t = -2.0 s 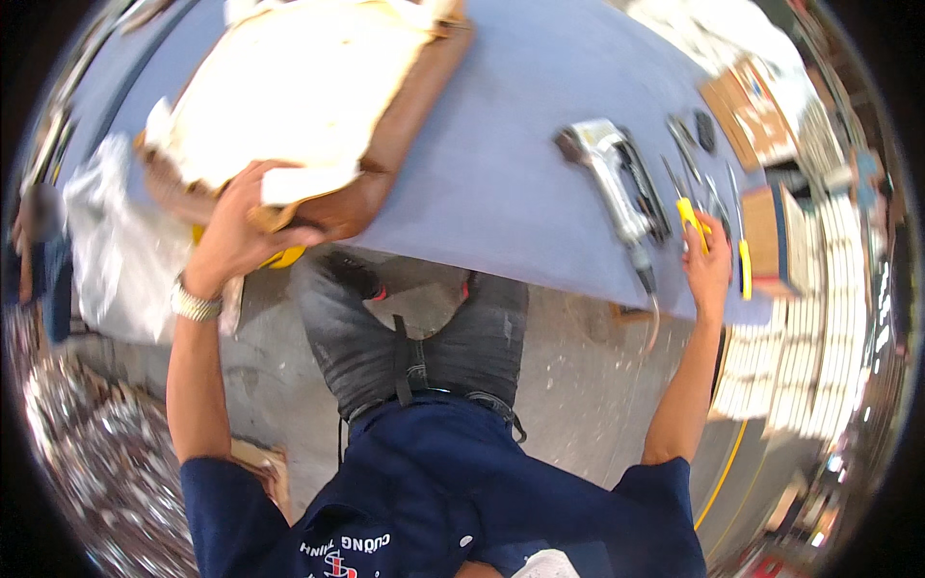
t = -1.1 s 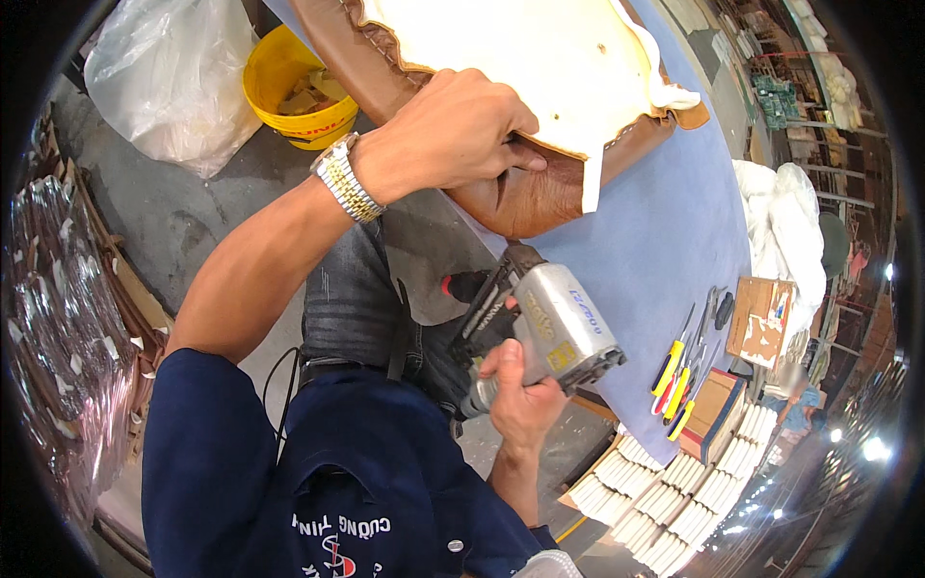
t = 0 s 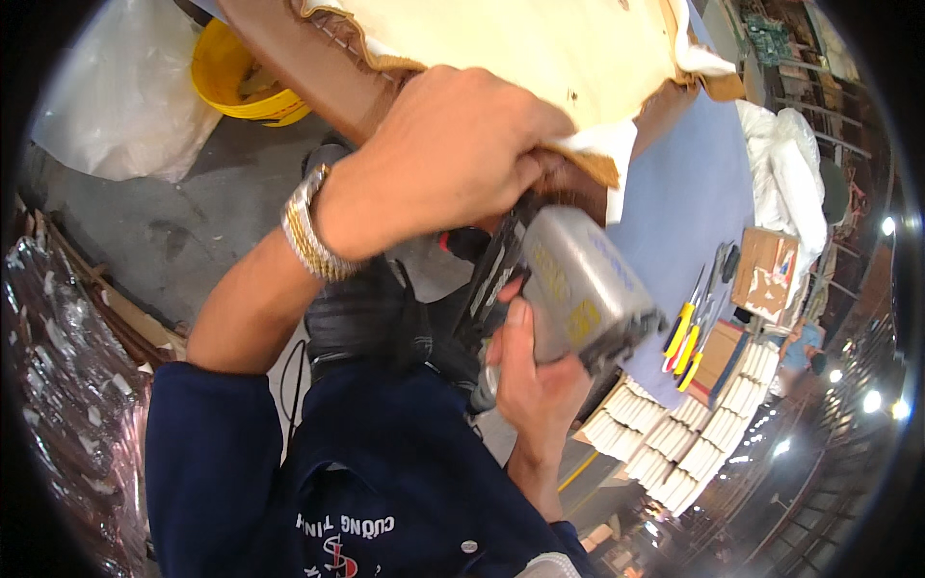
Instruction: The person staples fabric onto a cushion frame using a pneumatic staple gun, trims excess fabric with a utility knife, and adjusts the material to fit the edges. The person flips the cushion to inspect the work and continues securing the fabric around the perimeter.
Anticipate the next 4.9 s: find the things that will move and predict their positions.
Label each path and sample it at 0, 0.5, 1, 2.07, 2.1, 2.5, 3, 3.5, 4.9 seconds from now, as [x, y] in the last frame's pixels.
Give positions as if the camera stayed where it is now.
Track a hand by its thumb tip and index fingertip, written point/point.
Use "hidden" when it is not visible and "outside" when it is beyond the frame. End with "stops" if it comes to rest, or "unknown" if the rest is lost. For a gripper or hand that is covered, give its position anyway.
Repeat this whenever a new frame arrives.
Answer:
brown leather seat cushion with wooden base: [520, 29] [566, 17] [563, 19] [507, 32] [510, 34] [519, 24] [565, 17] [528, 28] [537, 42]
silver pneumatic staple gun: [564, 296] [511, 333] [521, 330] [569, 308] [573, 310] [545, 291] [494, 337] [540, 318] [528, 326]
left hand: [521, 159]/[548, 127] [597, 216]/[633, 173] [490, 190]/[514, 131] [536, 182]/[551, 150] [536, 184]/[553, 152] [511, 155]/[523, 129] [522, 202]/[501, 131] [524, 183]/[491, 137] [467, 186]/[475, 150]
right hand: [502, 312]/[519, 277] [486, 361]/[489, 339] [496, 359]/[503, 332] [506, 329]/[535, 282] [507, 332]/[535, 286] [512, 320]/[521, 288] [472, 367]/[477, 350] [500, 344]/[534, 298] [483, 350]/[490, 330]

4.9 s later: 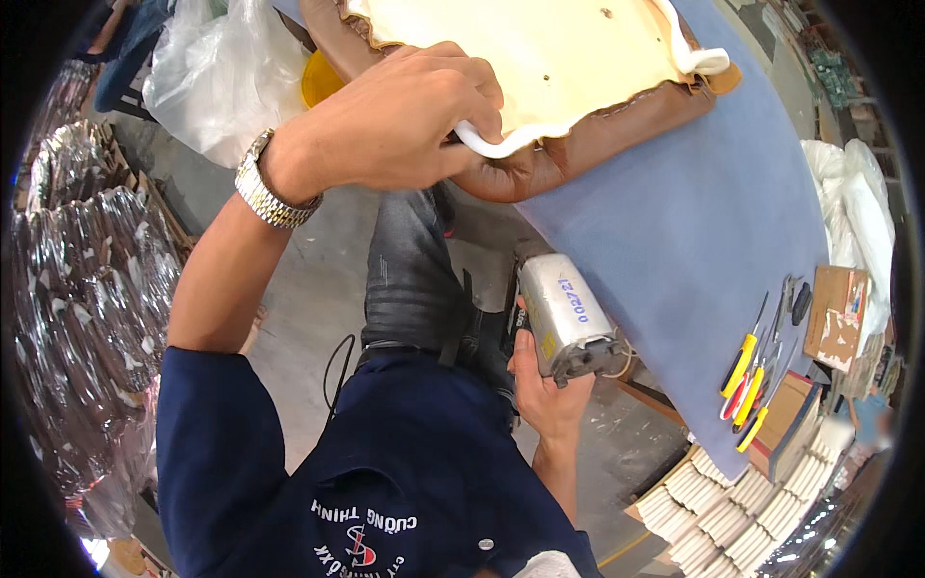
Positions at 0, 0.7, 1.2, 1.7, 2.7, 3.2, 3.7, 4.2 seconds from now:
brown leather seat cushion with wooden base: [520, 43] [508, 36] [501, 49] [500, 32] [496, 44] [493, 54] [497, 33] [482, 42]
silver pneumatic staple gun: [558, 321] [559, 289] [550, 260] [560, 321] [536, 289] [538, 282] [561, 303] [720, 284]
left hand: [482, 158]/[488, 131] [522, 156]/[501, 135] [525, 162]/[509, 148] [496, 148]/[480, 122] [516, 155]/[479, 140] [515, 165]/[488, 150] [493, 142]/[471, 118] [431, 153]/[413, 143]
right hand: [508, 335]/[517, 317] [515, 316]/[544, 273] [518, 303]/[530, 266] [515, 331]/[524, 312] [479, 325]/[504, 287] [485, 331]/[526, 279] [516, 326]/[535, 302] [706, 306]/[736, 280]

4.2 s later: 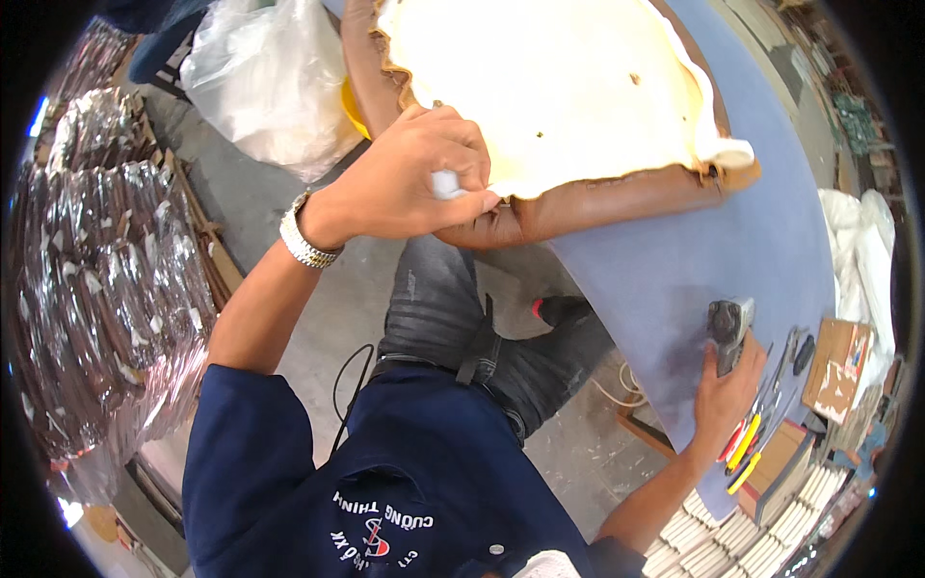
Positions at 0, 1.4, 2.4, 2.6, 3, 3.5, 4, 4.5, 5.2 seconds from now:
brown leather seat cushion with wooden base: [542, 79] [581, 32] [589, 68] [591, 72] [592, 72] [583, 64] [618, 72] [614, 67] [636, 75]
screwdriver with yellow and blue handle: hidden [620, 178] [610, 241] [620, 241] [625, 238] [554, 268] [549, 253] [522, 265] [651, 445]
left hand: [481, 181]/[463, 168] [491, 1]/outside outside [459, 1]/outside outside outside [504, 138]/[541, 121] [509, 125]/[525, 118] [513, 158]/[554, 109]
right hand: [714, 351]/[745, 329] [504, 177]/[520, 105] [624, 286]/[619, 221] [636, 291]/[625, 227] [638, 296]/[613, 236] [565, 288]/[562, 253] [560, 271]/[567, 237] [534, 278]/[526, 239] [644, 459]/[664, 427]

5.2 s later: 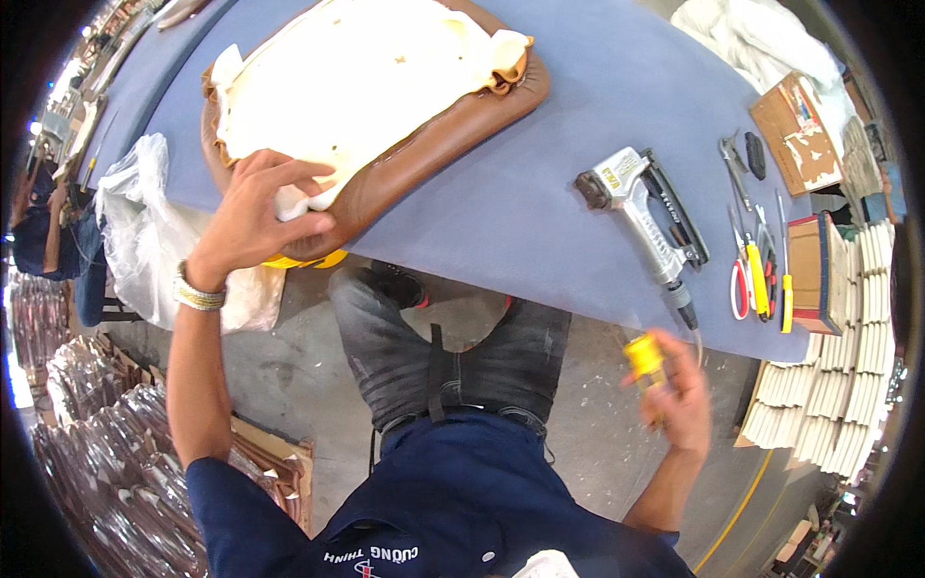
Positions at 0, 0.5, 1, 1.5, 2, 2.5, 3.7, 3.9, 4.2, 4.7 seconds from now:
brown leather seat cushion with wooden base: [361, 90] [347, 91] [314, 119] [314, 124] [313, 129] [322, 120] stops
silver pneumatic staple gun: [646, 214] [636, 198] [435, 281] [387, 285] [354, 267] [423, 304] [375, 258] [355, 253] [381, 256] [408, 271]
screwdriver with yellow and blue handle: [645, 358] [709, 234] stops
left hand: [326, 227]/[329, 169] [332, 221]/[306, 215] [338, 203]/[322, 205] [350, 200]/[333, 194] [344, 203]/[329, 200] [337, 206]/[339, 182] [368, 198]/[356, 195] [365, 198]/[360, 194] [353, 196]/[355, 179] [367, 189]/[350, 187]
right hand: [647, 376]/[650, 333] [646, 226]/[661, 188] [475, 313]/[485, 277] [420, 325]/[426, 290] [401, 312]/[397, 281] [435, 333]/[441, 312] [413, 304]/[413, 272] [416, 285]/[413, 254] [421, 290]/[423, 268] [434, 304]/[433, 271]

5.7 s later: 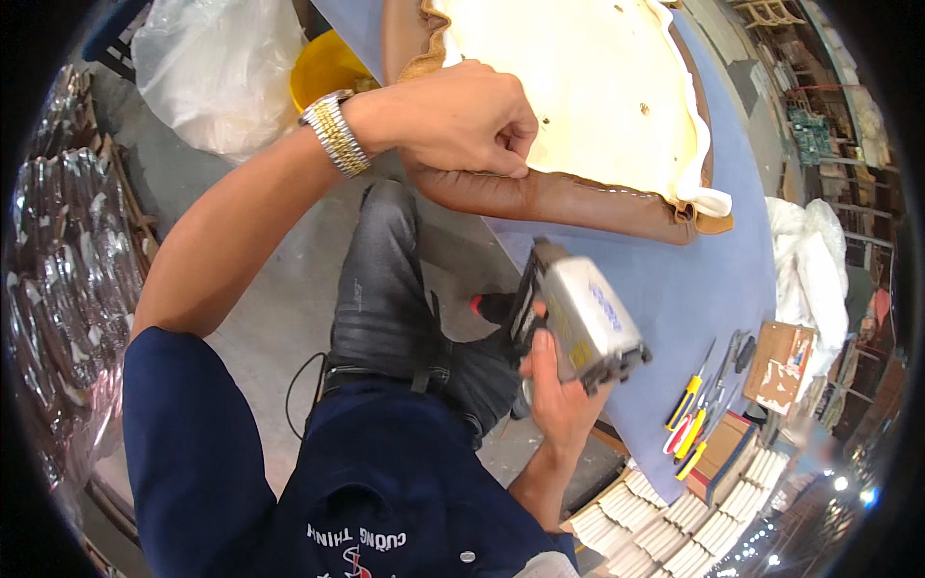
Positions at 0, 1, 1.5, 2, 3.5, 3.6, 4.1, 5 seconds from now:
silver pneumatic staple gun: [572, 321] [545, 267] [555, 320] [559, 284] [581, 270] [580, 267] [596, 265] [589, 251]
left hand: [518, 175]/[503, 156] [533, 185]/[520, 176] [537, 170]/[523, 158] [532, 178]/[516, 165] [542, 186]/[531, 176] [546, 181]/[535, 171] [541, 166]/[526, 158] [547, 138]/[527, 131]
right hand: [536, 336]/[558, 302] [517, 300]/[545, 267] [524, 334]/[544, 301] [523, 305]/[549, 275] [546, 306]/[576, 270] [547, 301]/[573, 267] [567, 289]/[590, 253] [571, 269]/[578, 252]

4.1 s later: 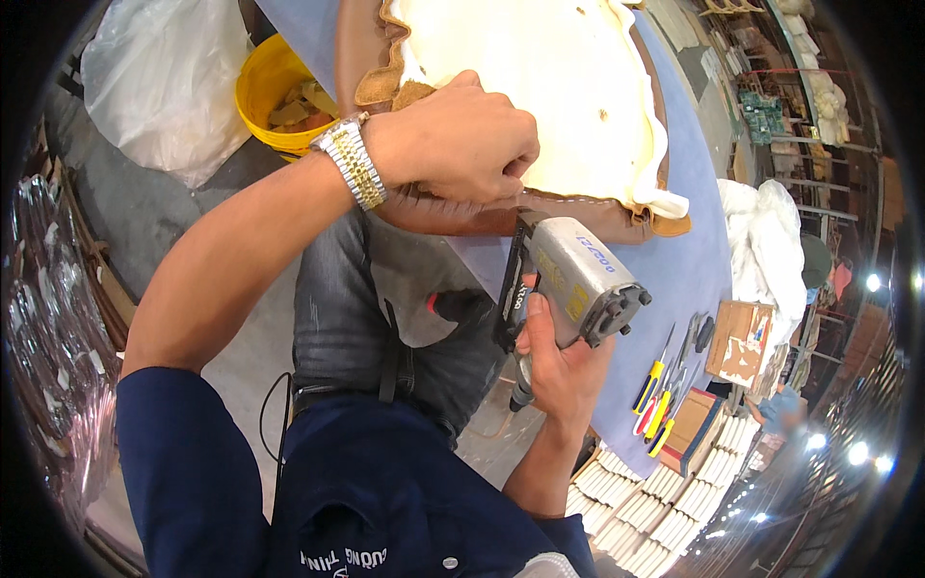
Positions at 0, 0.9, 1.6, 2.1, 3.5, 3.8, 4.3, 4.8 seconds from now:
brown leather seat cushion with wooden base: [517, 94] [515, 86] [535, 79] [537, 76] [515, 75] [525, 58] [541, 18] [506, 47]
silver pneumatic staple gun: [564, 286] [558, 273] [661, 313] [674, 324] stops
left hand: [502, 180]/[487, 172] [510, 154]/[489, 146] [346, 113]/[334, 84] [353, 184]/[331, 144] [302, 49]/[269, 54] outside [539, 135]/[550, 85] [372, 74]/[352, 22]
right hand: [532, 302]/[553, 264] [535, 282]/[540, 264] [651, 317]/[669, 311] [663, 131]/[648, 124] [598, 212]/[584, 220] [627, 195]/[600, 218] [651, 91]/[659, 105] outside

